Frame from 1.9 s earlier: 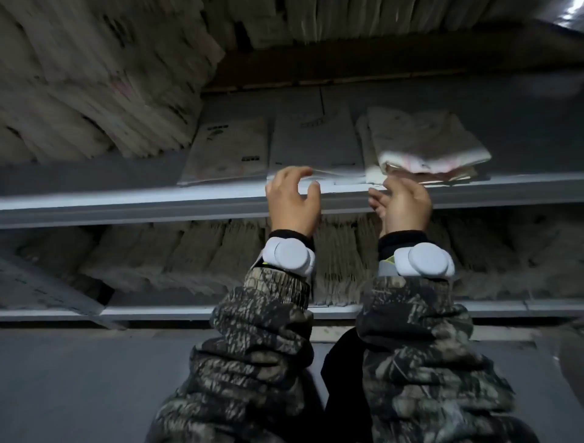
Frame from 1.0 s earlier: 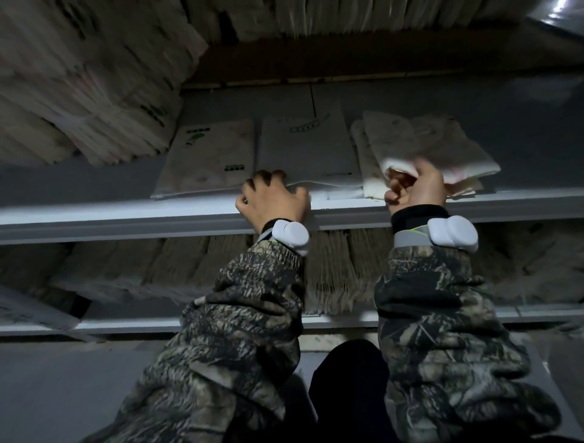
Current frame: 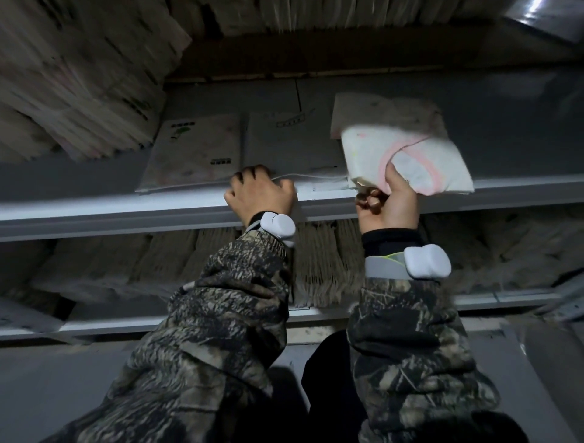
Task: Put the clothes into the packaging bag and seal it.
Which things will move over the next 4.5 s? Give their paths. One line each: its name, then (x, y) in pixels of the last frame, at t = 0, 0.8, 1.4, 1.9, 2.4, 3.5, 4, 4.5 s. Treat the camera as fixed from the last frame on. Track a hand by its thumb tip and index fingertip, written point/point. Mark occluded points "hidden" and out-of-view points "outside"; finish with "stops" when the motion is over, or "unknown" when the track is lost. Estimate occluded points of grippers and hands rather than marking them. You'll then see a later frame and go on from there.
folded white baby garment with pink trim: (398, 144) (382, 165) (383, 161) (384, 155) (375, 166) hidden hidden (301, 231)
translucent zip packaging bag: (290, 144) (290, 144) (290, 144) (290, 144) (277, 146) (256, 132) stops
left hand: (280, 180)/(265, 176) (279, 181)/(266, 175) (279, 181)/(267, 176) (279, 181)/(267, 175) (278, 183)/(268, 169) (248, 161)/(248, 164) unknown
right hand: (378, 164)/(374, 171) (375, 195)/(385, 204) (371, 181)/(378, 189) (374, 192)/(380, 189) (371, 210)/(370, 204) unknown

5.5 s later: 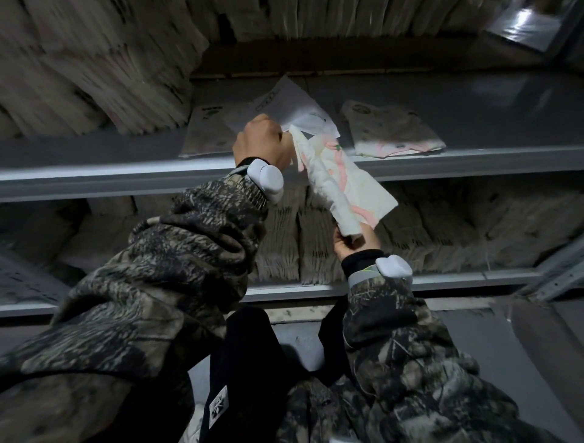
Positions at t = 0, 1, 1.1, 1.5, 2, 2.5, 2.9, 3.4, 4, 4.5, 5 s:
folded white baby garment with pink trim: (342, 183) (332, 183) (328, 184) (326, 175) (327, 175) (328, 174) (340, 171) (336, 175) (334, 165) stops
translucent zip packaging bag: (287, 111) (292, 111) (290, 110) (300, 108) (307, 115) (307, 127) (315, 142) (309, 140) (308, 143) (317, 155) (327, 163)
left hand: (282, 130)/(273, 145) (296, 143)/(293, 145) (295, 137)/(293, 139) (307, 134)/(307, 135) (302, 144)/(300, 145) (285, 168)/(279, 175) (311, 184)/(300, 195) (313, 168)/(304, 180) (328, 176)/(327, 176) (307, 189)/(305, 177) (334, 204)/(325, 189)
right hand: (353, 224)/(350, 218) (348, 212)/(346, 205) (344, 211)/(340, 204) (344, 207)/(330, 188) (347, 208)/(339, 182) (346, 206)/(344, 187) (355, 204)/(357, 186) (351, 211)/(348, 189) (343, 197)/(340, 184) (346, 210)/(354, 183) (350, 206)/(364, 188)

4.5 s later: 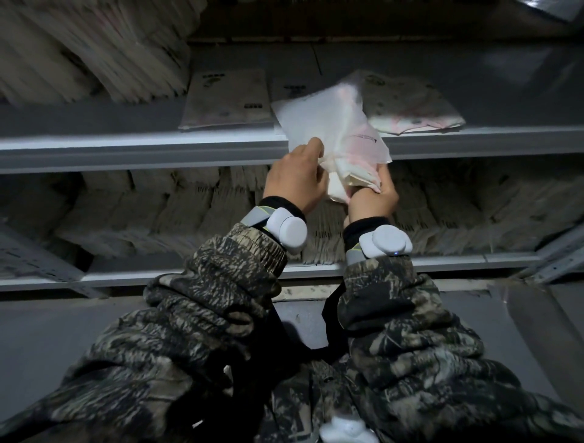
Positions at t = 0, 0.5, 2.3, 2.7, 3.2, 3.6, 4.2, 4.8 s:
folded white baby garment with pink trim: (347, 142) (347, 143) hidden (340, 155) (341, 155) (344, 156) (335, 160) (301, 193)
translucent zip packaging bag: (330, 128) (342, 137) (339, 151) (338, 153) (340, 153) (340, 156) (316, 159) (299, 196)
left hand: (318, 166)/(317, 153) (348, 183)/(339, 166) (325, 211)/(321, 210) (325, 222)/(325, 220) (328, 220)/(321, 207) (323, 221)/(328, 194) (308, 201)/(314, 183) (274, 187)/(274, 190)
right hand: (358, 189)/(367, 160) (363, 185)/(378, 166) unknown

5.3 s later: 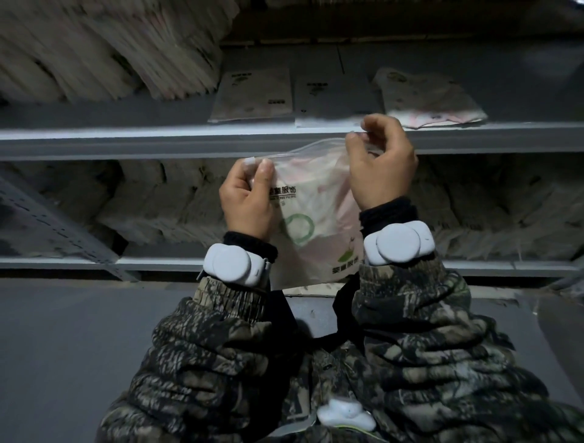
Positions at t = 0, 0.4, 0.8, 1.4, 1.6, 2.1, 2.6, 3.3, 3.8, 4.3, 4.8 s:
folded white baby garment with pink trim: (317, 215) (298, 211) (300, 202) (295, 206) (299, 202) (298, 196) (292, 208) (293, 211) (294, 213) (285, 200) (266, 195)
translucent zip packaging bag: (315, 213) (298, 211) (299, 202) (294, 206) (299, 202) (298, 196) (291, 208) (291, 211) (293, 213) (281, 200) (264, 195)
left hand: (266, 162)/(268, 167) (244, 157)/(246, 166) (246, 157)/(245, 169) (240, 143)/(244, 152) (238, 143)/(243, 158) (255, 143)/(259, 148) (275, 146)/(276, 165) (274, 149)/(278, 155) (270, 153)/(273, 159) (241, 140)/(247, 147) (200, 145)/(207, 147)
right hand: (353, 131)/(360, 121) (344, 141)/(341, 140) (360, 139)/(360, 144) (305, 168)/(310, 171) (308, 163)/(321, 165) (329, 144)/(341, 139) (293, 149)/(292, 147) (286, 148)/(285, 155) (282, 149)/(283, 157) (304, 152)/(301, 160) (323, 147)/(321, 153)

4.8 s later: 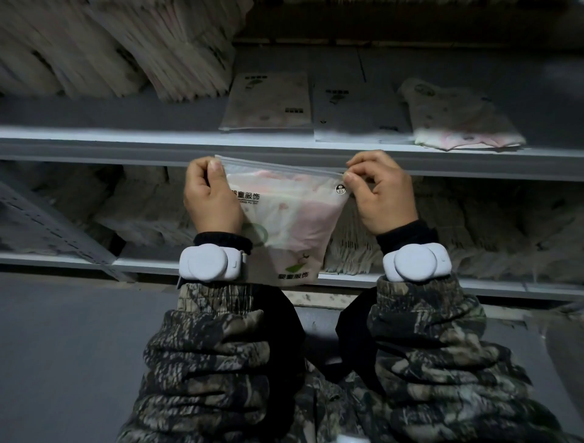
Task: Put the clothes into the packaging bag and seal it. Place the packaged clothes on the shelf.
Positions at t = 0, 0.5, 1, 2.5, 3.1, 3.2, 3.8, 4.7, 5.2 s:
folded white baby garment with pink trim: (283, 222) (282, 223) (289, 210) (296, 145) (281, 87) (280, 82) (270, 84) (269, 95) (266, 92)
translucent zip packaging bag: (281, 222) (281, 223) (289, 210) (296, 142) (281, 84) (280, 79) (270, 82) (269, 93) (266, 91)
left hand: (211, 163)/(220, 166) (209, 172)/(217, 175) (215, 171)/(223, 173) (264, 195)/(256, 138) (247, 131)/(236, 85) (245, 121)/(231, 82) (236, 107)/(225, 78) (228, 103)/(228, 95) (246, 122)/(235, 107)
right hand: (349, 171)/(346, 177) (333, 181)/(334, 196) (318, 188)/(324, 189) (317, 188)/(336, 142) (293, 129)/(314, 80) (287, 125)/(306, 76) (274, 120)/(295, 69) (278, 110)/(297, 92) (285, 118)/(300, 90)

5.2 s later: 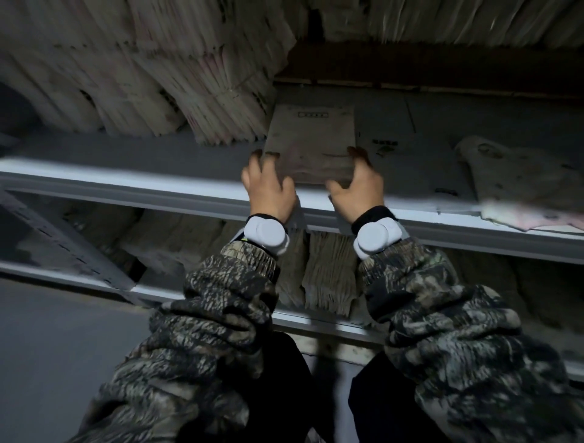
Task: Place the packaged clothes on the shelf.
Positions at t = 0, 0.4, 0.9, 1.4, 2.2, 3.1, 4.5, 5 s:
folded white baby garment with green logo: (522, 185) (522, 185) (522, 185) (522, 185) (507, 186) (511, 185) (503, 167) (526, 178)
left hand: (287, 180)/(276, 160) (337, 205)/(336, 184) (426, 212)/(431, 198) (483, 207)/(474, 192) (500, 215)/(485, 199) (497, 214)/(484, 199) (486, 217)/(480, 199) (397, 205)/(393, 189)
right hand: (330, 178)/(349, 148) (374, 202)/(397, 167) (457, 203)/(460, 189) (519, 199)/(535, 183) (546, 202)/(572, 205) (581, 198)/outside (563, 200)/(562, 190) (535, 227)/(545, 221)

